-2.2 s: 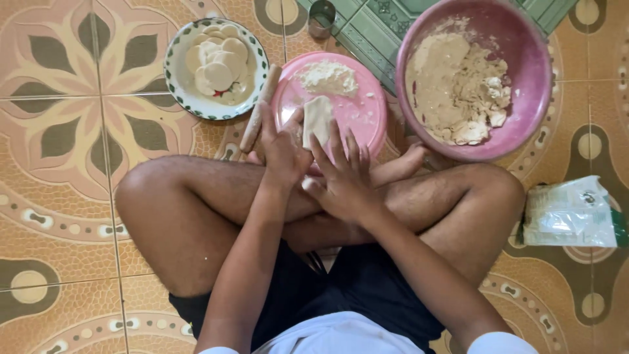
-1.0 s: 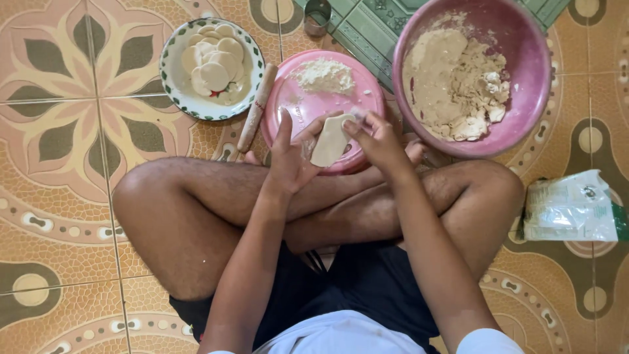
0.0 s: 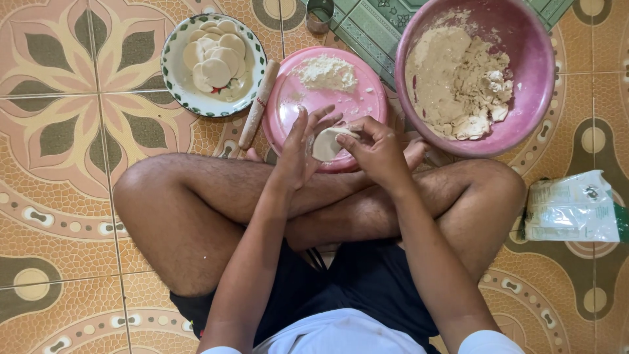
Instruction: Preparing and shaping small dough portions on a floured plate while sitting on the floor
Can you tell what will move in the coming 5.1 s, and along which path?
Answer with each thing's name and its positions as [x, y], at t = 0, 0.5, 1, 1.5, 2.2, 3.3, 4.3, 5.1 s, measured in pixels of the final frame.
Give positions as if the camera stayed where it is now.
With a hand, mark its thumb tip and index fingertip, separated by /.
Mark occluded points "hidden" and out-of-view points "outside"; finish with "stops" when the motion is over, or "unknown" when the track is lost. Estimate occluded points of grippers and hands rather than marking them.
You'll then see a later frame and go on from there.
flattened white dough piece: [332, 144] [343, 133] [316, 130] [309, 125] [311, 119] [311, 125] [317, 122] [313, 117]
left hand: [296, 109]/[333, 106] [291, 103]/[324, 102] [269, 99]/[321, 101] [272, 100]/[311, 101] [264, 101]/[317, 91] [244, 94]/[317, 87] [252, 99]/[315, 94] [337, 122]/[273, 72]
right hand: [336, 139]/[342, 131] [351, 128]/[358, 124] [363, 96]/[365, 97] [334, 84]/[340, 68] [342, 80]/[346, 90] [325, 108]/[339, 115] [311, 162]/[318, 110] [314, 168]/[318, 127]

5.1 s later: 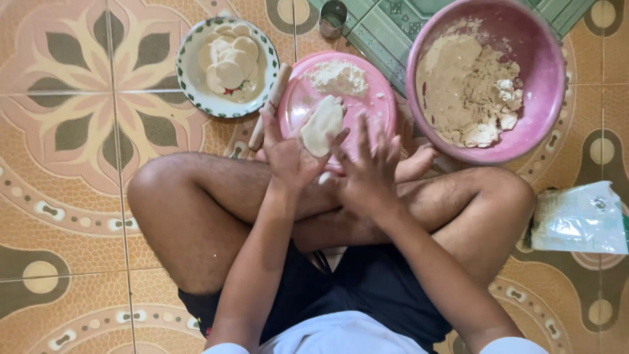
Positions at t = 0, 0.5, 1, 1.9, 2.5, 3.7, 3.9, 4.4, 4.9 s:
flattened white dough piece: [322, 127] [328, 131] [321, 128] [317, 129] [314, 126] [288, 116] [289, 120] [326, 141] [339, 144]
left hand: [346, 131]/[282, 80] [259, 108]/[326, 100] [273, 109]/[284, 75] [270, 107]/[319, 102] [260, 108]/[314, 96] [231, 101]/[282, 82] [233, 102]/[283, 84] [300, 112]/[332, 119] [331, 133]/[330, 126]
right hand: [321, 177]/[326, 136] [314, 168]/[335, 114] [307, 187]/[310, 142] [373, 112]/[375, 95] [352, 94]/[360, 90] [318, 152]/[338, 122] [343, 175]/[343, 145] [358, 118]/[352, 121] [350, 135]/[354, 134]

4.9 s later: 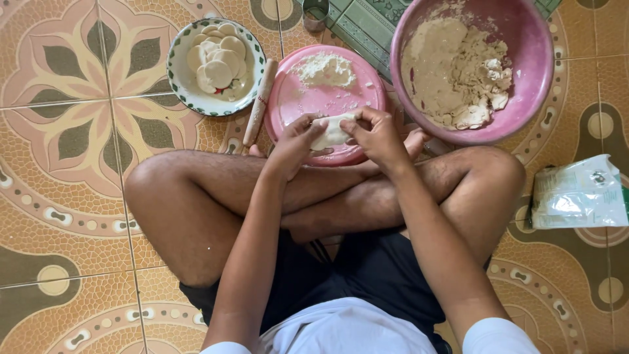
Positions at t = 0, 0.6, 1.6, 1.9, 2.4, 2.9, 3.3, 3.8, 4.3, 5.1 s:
wooden rolling pin: [259, 102] [259, 102] [287, 97] [345, 118] [327, 109] [326, 109] [329, 133] [330, 124] [328, 121] [336, 148]
left hand: [324, 122]/[323, 116] [311, 121]/[304, 105] [278, 124]/[270, 115] [317, 139]/[318, 122] [322, 97]/[308, 72] [317, 102]/[305, 75] [323, 125]/[306, 99] [325, 116]/[313, 89] [324, 107]/[307, 84] [335, 149]/[321, 119]
right hand: [342, 121]/[346, 121] [354, 113]/[355, 111] [361, 106]/[362, 110] [376, 100]/[381, 91] [332, 90]/[345, 63] [336, 95]/[349, 69] [336, 120]/[349, 90] [336, 119]/[348, 86] [332, 112]/[350, 81] [347, 158]/[349, 123]

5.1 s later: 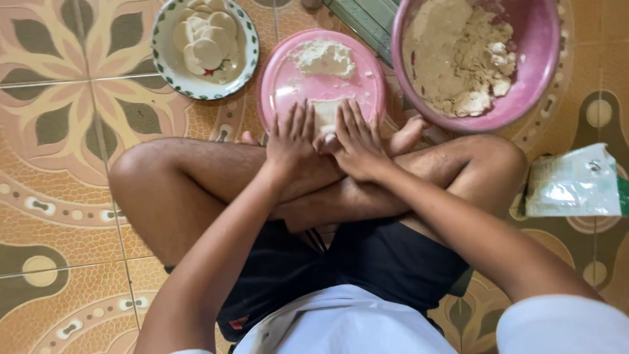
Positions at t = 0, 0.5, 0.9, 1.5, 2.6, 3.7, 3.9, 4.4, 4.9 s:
flattened white dough piece: [325, 112] [325, 112] [325, 112] [325, 112] [325, 112] [298, 119] [298, 120] [312, 118] [322, 117]
wooden rolling pin: [325, 135] [324, 117] [326, 130] [325, 102] [287, 85] [265, 92] stops
left hand: [325, 136]/[311, 104] [321, 105]/[311, 78] [322, 121]/[305, 91] [322, 86]/[303, 58] [290, 102]/[277, 105] [279, 102]/[254, 97] [279, 100]/[255, 86] [307, 104]/[312, 88] [307, 118]/[312, 103]
right hand: [337, 146]/[339, 108] [335, 121]/[339, 81] [328, 126]/[342, 94] [325, 91]/[347, 63] [351, 96]/[349, 85] [331, 114]/[337, 106] stops

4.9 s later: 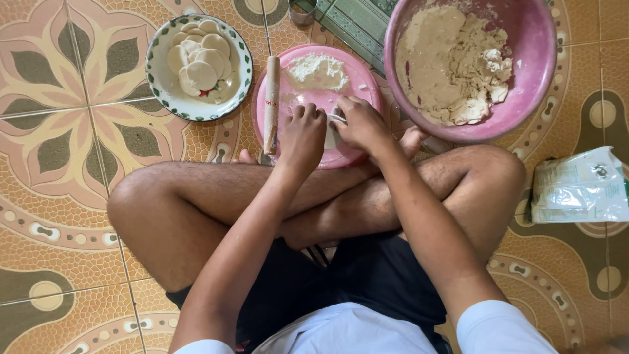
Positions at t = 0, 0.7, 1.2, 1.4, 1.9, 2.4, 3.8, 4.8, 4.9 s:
right hand: [337, 124]/[341, 117] [336, 125]/[341, 120] [336, 126]/[337, 121] [335, 128]/[332, 119] [335, 128]/[334, 123] [335, 129]/[337, 123] [329, 139]/[335, 129] stops

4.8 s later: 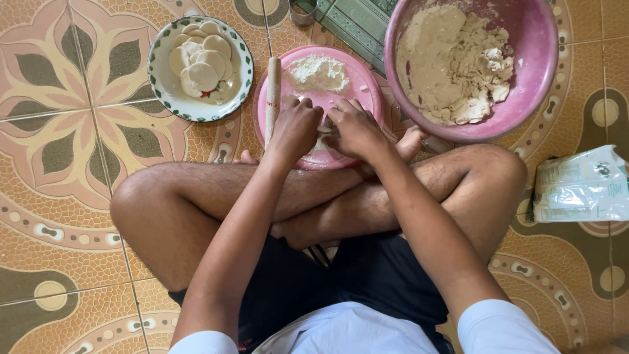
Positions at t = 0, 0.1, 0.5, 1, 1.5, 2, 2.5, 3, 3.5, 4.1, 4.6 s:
left hand: [314, 133]/[315, 118] [314, 134]/[316, 117] [313, 133]/[314, 117] [311, 134]/[314, 121] [309, 135]/[313, 120] [312, 129]/[314, 119] [310, 132]/[313, 120] [315, 134]/[316, 124] [314, 136]/[316, 124] [316, 137]/[314, 128] [314, 139]/[312, 131]
right hand: [329, 139]/[334, 123] [328, 139]/[333, 123] [332, 137]/[335, 120] [334, 137]/[336, 129] [338, 138]/[339, 125] [341, 132]/[338, 124] [345, 132]/[341, 123] [344, 135]/[342, 131] [342, 137]/[338, 133] [340, 139]/[336, 136] [340, 141]/[339, 142]

